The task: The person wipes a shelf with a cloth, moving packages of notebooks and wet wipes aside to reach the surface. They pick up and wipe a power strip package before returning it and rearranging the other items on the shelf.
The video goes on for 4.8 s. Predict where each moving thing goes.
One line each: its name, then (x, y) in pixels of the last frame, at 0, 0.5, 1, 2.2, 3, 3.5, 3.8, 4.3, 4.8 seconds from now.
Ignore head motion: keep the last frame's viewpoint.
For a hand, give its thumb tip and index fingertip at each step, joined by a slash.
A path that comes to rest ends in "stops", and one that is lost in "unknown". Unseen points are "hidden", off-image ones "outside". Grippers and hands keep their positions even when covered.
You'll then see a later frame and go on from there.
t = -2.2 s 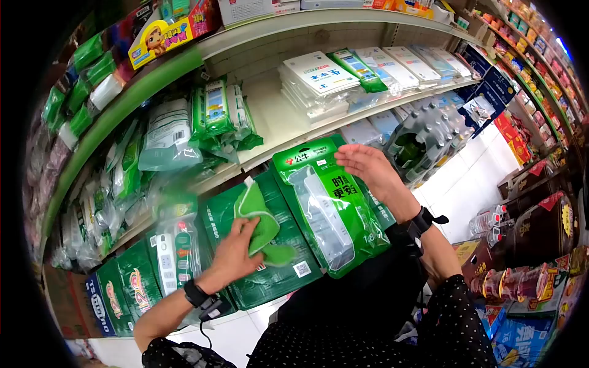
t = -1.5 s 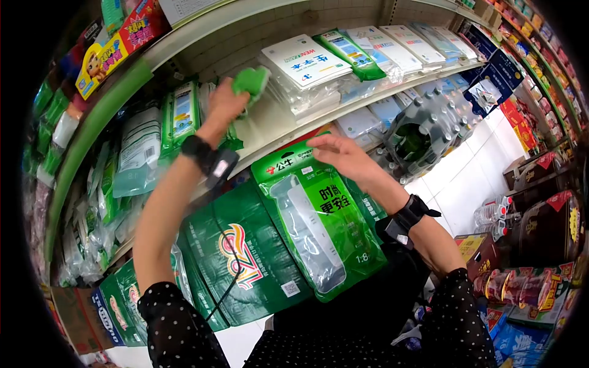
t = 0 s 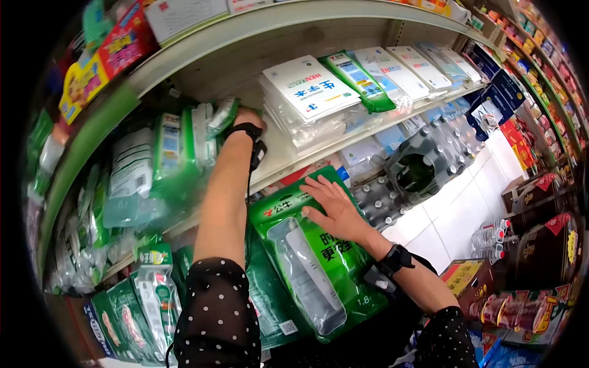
green cleaning cloth: hidden hidden hidden (241, 153) (256, 109) (242, 109) (235, 109) (224, 110) (248, 143)
green wet wipes pack: (222, 118) (222, 118) (222, 118) (337, 78) (328, 83) stops
left hand: (262, 120)/(252, 115) (266, 166)/(259, 157) (276, 169)/(267, 150) (268, 177)/(263, 169) (256, 131)/(253, 129) (247, 99)/(241, 95) (247, 102)/(240, 94) (249, 112)/(244, 110) (268, 171)/(263, 163)
right hand: (306, 212)/(305, 187) (304, 214)/(303, 189) (234, 177)/(229, 141) (347, 94)/(343, 99) (292, 178)/(281, 163) (283, 179)/(284, 165) (286, 176)/(282, 164) (280, 166)/(289, 165) (284, 160)/(285, 161)

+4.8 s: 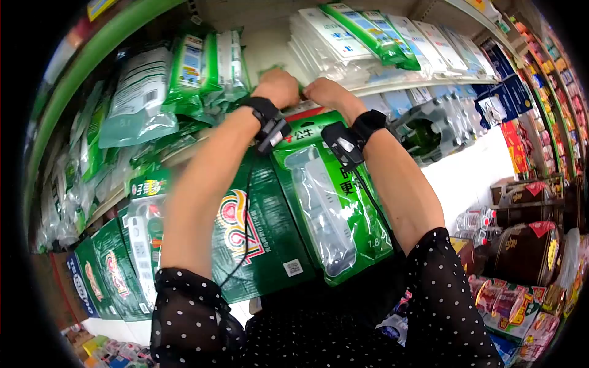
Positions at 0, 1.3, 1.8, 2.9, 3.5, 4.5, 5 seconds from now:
green cleaning cloth: (273, 72) (283, 102) (275, 96) (273, 95) (292, 100) stops
green wet wipes pack: (215, 66) (215, 66) (215, 66) (230, 65) (313, 10) (391, 18) (389, 22)
left hand: (290, 102)/(285, 95) (275, 94)/(283, 103) (286, 95)/(289, 101) stops
right hand: (307, 94)/(306, 96) (296, 77)/(298, 75) (201, 71)/(230, 69) (226, 69)/(262, 43) (325, 11)/(344, 1) (399, 26)/(406, 19) (409, 28)/(417, 28)

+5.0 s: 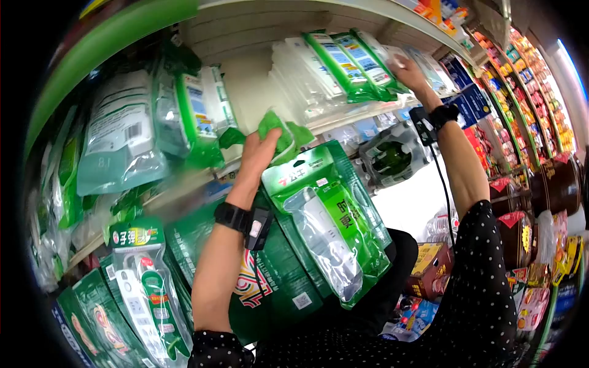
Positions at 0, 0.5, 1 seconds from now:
left hand: (276, 128)/(278, 133) (274, 128)/(272, 130) (272, 130)/(273, 121)
right hand: (390, 61)/(396, 58) (217, 102)/(242, 79) (215, 97)/(223, 100)

